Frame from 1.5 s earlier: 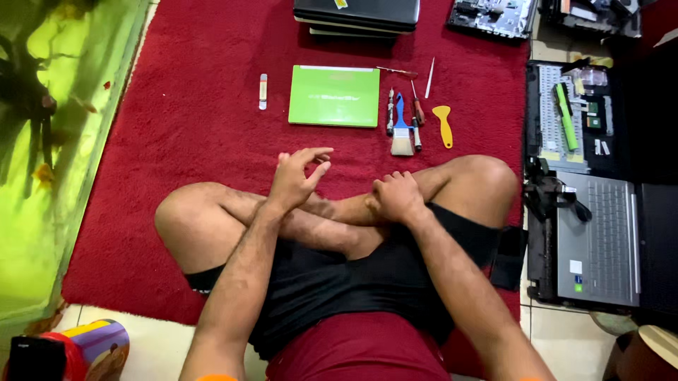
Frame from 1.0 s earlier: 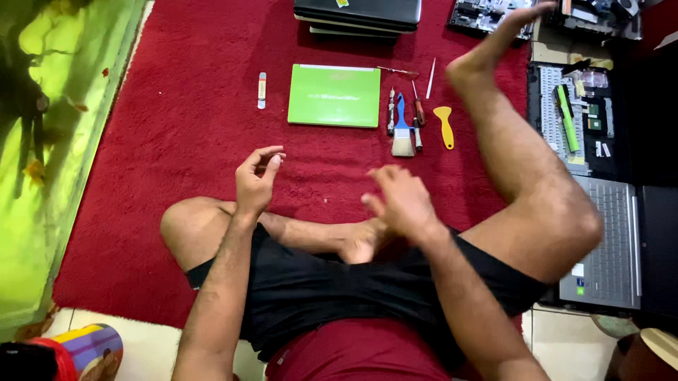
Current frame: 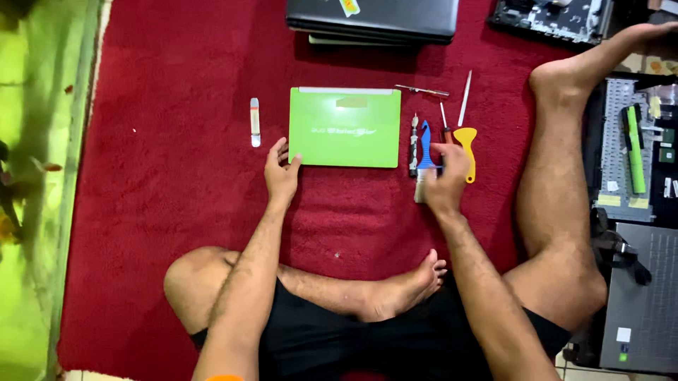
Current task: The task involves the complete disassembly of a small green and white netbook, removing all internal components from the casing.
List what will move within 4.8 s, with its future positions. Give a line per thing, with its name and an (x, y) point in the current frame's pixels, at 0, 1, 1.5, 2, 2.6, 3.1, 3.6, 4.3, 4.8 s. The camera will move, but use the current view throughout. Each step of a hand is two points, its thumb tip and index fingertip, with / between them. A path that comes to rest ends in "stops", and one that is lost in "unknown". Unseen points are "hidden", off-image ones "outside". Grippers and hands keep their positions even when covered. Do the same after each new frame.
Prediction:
green and white netbook: (344, 128) (348, 209) (280, 210) (235, 200) (281, 212) (353, 209) (344, 194) stops
foil-lined bottom cover panel: hidden (345, 160) (345, 160) (329, 142) stops
cream netbook battery: hidden hidden hidden (232, 179) (300, 226) (341, 254) (337, 233) (344, 233) (344, 233)
perforated metal hard drive caddy: hidden hidden hidden (194, 214) (272, 232) (362, 218) (356, 201) stops
left hand: (299, 157)/(285, 141) (310, 214)/(294, 210) (280, 204)/(300, 214) (297, 219)/(303, 231) (286, 180)/(318, 188) (286, 198)/(295, 196) (291, 193)/(286, 183) (291, 211)/(286, 195) (292, 189)/(286, 179)
right hand: (430, 175)/(430, 150) (382, 235)/(409, 187) (344, 201)/(351, 174) (360, 160)/(376, 132) (321, 205)/(315, 160) (389, 236)/(388, 232) (382, 222)/(378, 224) (393, 235)/(398, 230) (389, 226)/(398, 230)

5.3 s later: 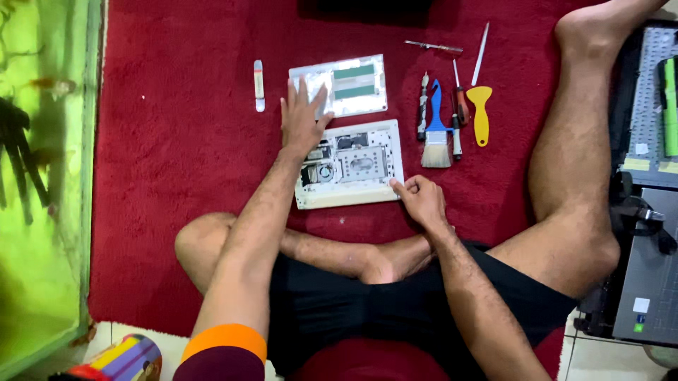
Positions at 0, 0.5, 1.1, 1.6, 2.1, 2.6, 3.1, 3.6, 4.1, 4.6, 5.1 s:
cream netbook battery: (350, 197) (350, 197) (350, 197) (350, 197) (350, 197) (341, 198) (352, 211) (345, 221) (267, 119) (227, 130) (230, 135)
black and silver precision screwdriver: (423, 106) (423, 106) (423, 106) (423, 106) (423, 106) (423, 106) (423, 106) (423, 106) (423, 106) (422, 106) (420, 132)
left hand: (330, 114)/(323, 90) (299, 190)/(295, 185) (307, 187)/(300, 180) (309, 191)/(303, 184) (315, 193)/(303, 186) (316, 191)/(302, 185) (311, 191)/(295, 166) (305, 167)/(299, 155) (281, 148)/(270, 143) (247, 147)/(220, 137) (271, 98)/(258, 92)
right hand: (393, 186)/(403, 193) (406, 179)/(408, 183) (404, 174)/(411, 178) (371, 201)/(384, 173) (398, 177)/(408, 159) (360, 203)/(361, 184) (340, 224)/(334, 208) (364, 231)/(357, 207) (355, 156)/(358, 124) (412, 136)/(421, 119) (432, 151)/(429, 136)

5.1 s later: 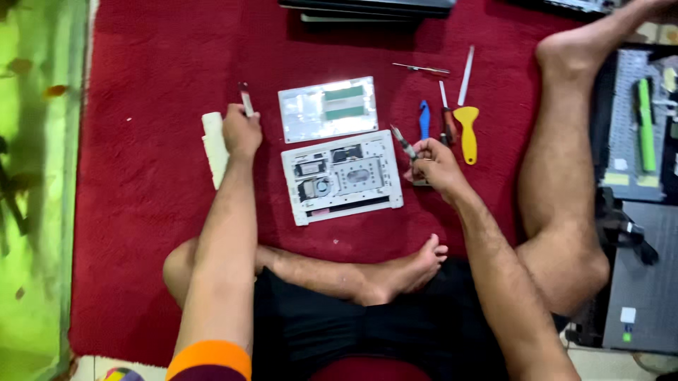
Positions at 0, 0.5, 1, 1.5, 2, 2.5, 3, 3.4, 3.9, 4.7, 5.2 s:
flat metal pry tool: (246, 101) (394, 164) (440, 137) (427, 139) stops
black and silver precision screwdriver: (407, 147) (421, 167) (448, 161) (399, 190) (405, 175) (377, 160) (354, 172) (354, 175) (400, 183) (412, 181) (416, 194)
perforated metal hard drive caddy: (358, 176) (358, 176) (358, 176) (358, 176) (358, 176) (355, 175) (324, 171) (294, 153) (254, 129) stops
left hand: (258, 115)/(246, 110) (385, 192)/(381, 177) (288, 194)/(275, 182) (300, 191)/(288, 171) (299, 187)/(287, 164) (299, 188)/(287, 166) (302, 172)/(305, 164) (280, 170)/(271, 153) (255, 149)/(234, 143) (285, 186)/(290, 185) (301, 188)/(289, 180)
right hand: (419, 166)/(415, 150) (402, 172)/(404, 167) (431, 165)/(444, 154) (391, 196)/(399, 179) (388, 185)/(395, 175) (371, 174)/(381, 160) (351, 180)/(349, 167) (341, 182)/(337, 165) (397, 196)/(398, 175) (413, 196)/(408, 187) (424, 210)/(417, 185)

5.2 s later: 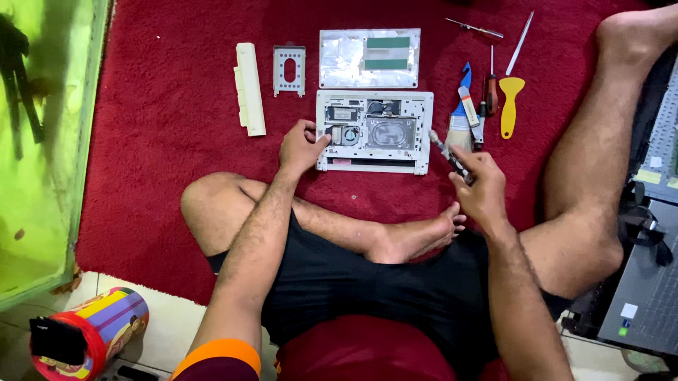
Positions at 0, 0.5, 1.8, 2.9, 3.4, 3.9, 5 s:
black and silver precision screwdriver: (450, 158) (461, 165) (438, 164) (437, 161) (440, 161) (446, 162) (431, 168)
left hand: (327, 139)/(315, 130) (327, 139)/(315, 130) (329, 140)/(316, 128) (328, 142)/(314, 125) (356, 145)/(350, 126) (409, 170)/(416, 162) (279, 115)/(279, 112)
right hand: (452, 178)/(452, 150) (458, 161)/(467, 161) (450, 170)/(453, 169) (447, 161)/(445, 154) (444, 169)/(447, 154) (450, 168)/(452, 159) (432, 168)/(441, 171)

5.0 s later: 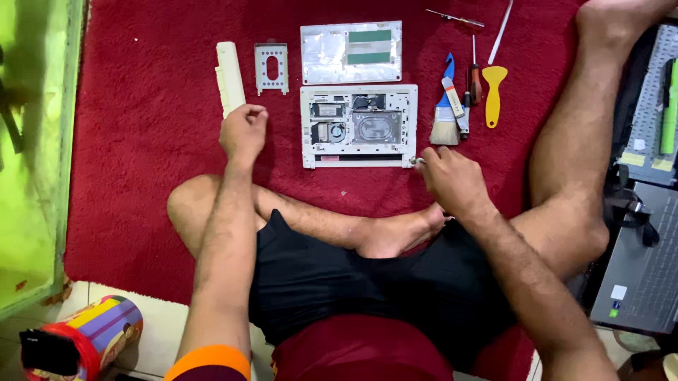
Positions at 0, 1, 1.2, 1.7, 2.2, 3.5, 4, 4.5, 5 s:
black and silver precision screwdriver: (420, 162) (424, 158) (421, 155) (422, 155) (420, 158) (392, 189) stops
left hand: (265, 116)/(265, 113) (284, 124)/(277, 111) (333, 146)/(332, 128) (362, 159)/(362, 145) (371, 159)/(373, 151) (266, 118)/(266, 114) (268, 116)/(267, 115) (273, 116)/(281, 116) (301, 118)/(302, 120)
right hand: (420, 162)/(429, 165) (426, 161)/(430, 153) (425, 168)/(429, 151) (422, 167)/(428, 147) (429, 163)/(429, 155) (407, 196)/(401, 183) (405, 196)/(400, 183) (407, 173)/(413, 170) (428, 157)/(417, 152)

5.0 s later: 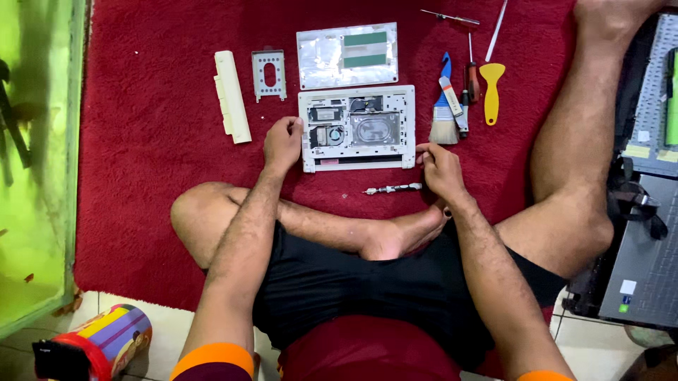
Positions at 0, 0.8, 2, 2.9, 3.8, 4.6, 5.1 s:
green and white netbook: (357, 128) (363, 126) (355, 131) (354, 107) (354, 105) (356, 96) (356, 96)
flat metal pry tool: (450, 96) (450, 96) (450, 96) hidden (450, 101) (407, 121) (374, 140)
left hand: (299, 122)/(300, 124) (307, 125)/(302, 115) (314, 157)/(293, 131) (323, 173)/(302, 145) (319, 174)/(300, 145) (320, 133)/(307, 120) (347, 148)/(347, 153)
right hand: (427, 156)/(416, 152) (412, 158)/(418, 152) (424, 105)/(417, 106) (416, 55)/(410, 73) (462, 95)/(463, 86) (417, 120)/(424, 113) (386, 142)/(389, 133)

